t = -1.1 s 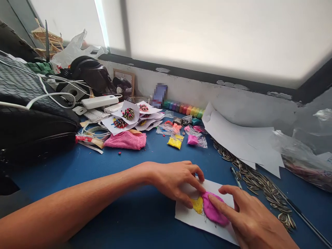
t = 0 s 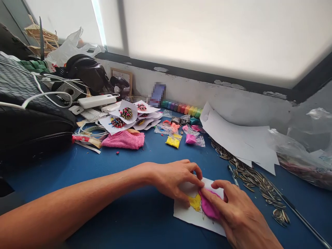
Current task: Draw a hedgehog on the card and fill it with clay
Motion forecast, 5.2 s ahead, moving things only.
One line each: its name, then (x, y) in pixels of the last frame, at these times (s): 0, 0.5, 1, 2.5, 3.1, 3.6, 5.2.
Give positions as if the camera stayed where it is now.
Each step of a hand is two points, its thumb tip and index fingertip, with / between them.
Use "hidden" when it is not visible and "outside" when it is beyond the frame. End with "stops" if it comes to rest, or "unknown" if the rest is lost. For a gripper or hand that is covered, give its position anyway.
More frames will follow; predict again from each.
left hand: (189, 208)/(205, 191) (190, 209)/(206, 190) (200, 229)/(213, 193) (205, 231)/(216, 197) (200, 229)/(216, 193) (197, 227)/(214, 197) (198, 227)/(214, 202)
right hand: (222, 203)/(201, 189) (233, 207)/(207, 191) (235, 200)/(210, 189) (235, 223)/(235, 231) (220, 220)/(218, 225) (222, 220)/(214, 219) (218, 219)/(209, 215)

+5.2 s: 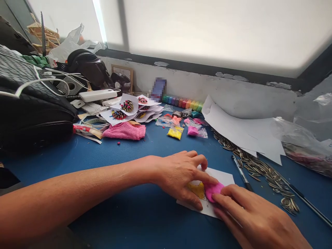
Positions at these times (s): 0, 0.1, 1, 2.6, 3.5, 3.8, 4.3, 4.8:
small lump of pink clay: hidden hidden hidden (255, 195) (243, 206) (240, 210) (243, 213) (251, 209)
left hand: (204, 212)/(219, 189) (203, 211)/(220, 187) (203, 212)/(221, 189) (204, 213)/(220, 178) (203, 213)/(218, 177) (203, 213)/(218, 178) (203, 213)/(218, 178) (203, 213)/(219, 183)
right hand: (224, 204)/(215, 201) (226, 203)/(213, 198) (227, 202)/(221, 207) (259, 178)/(256, 206) (229, 212)/(231, 224) (223, 202)/(225, 209) (226, 204)/(219, 198) (226, 201)/(235, 211)

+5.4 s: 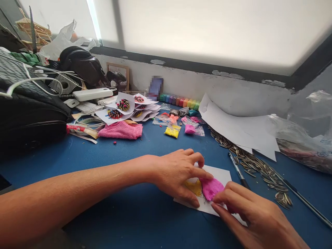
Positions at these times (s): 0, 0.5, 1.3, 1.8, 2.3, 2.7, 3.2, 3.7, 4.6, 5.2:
flattened pink clay: (212, 189) (208, 186) hidden hidden (221, 176) (221, 176) (221, 176) (221, 176) (207, 159) (208, 161)
small lump of pink clay: hidden hidden hidden hidden hidden hidden hidden (255, 186) (224, 166) hidden
left hand: (198, 209)/(214, 182) (198, 207)/(214, 182) (199, 207)/(215, 174) (198, 208)/(212, 180) (200, 191)/(213, 173) (193, 165)/(192, 162) (189, 149)/(192, 148) (201, 191)/(207, 154) (194, 189)/(203, 157) (185, 173)/(202, 160)
right hand: (218, 206)/(215, 208) (212, 197)/(209, 205) unknown

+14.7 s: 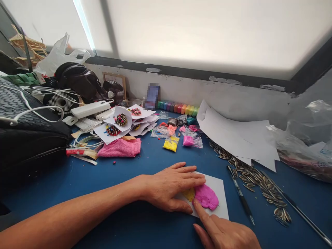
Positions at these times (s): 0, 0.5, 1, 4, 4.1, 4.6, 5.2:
flattened pink clay: (206, 196) (206, 197) (206, 196) (205, 189) stops
right hand: (200, 225)/(194, 201) (225, 209)/(222, 215) (222, 211)/(222, 219) (230, 220)/(216, 189) (230, 218)/(216, 189) (231, 218)/(214, 190) (223, 210)/(216, 210)

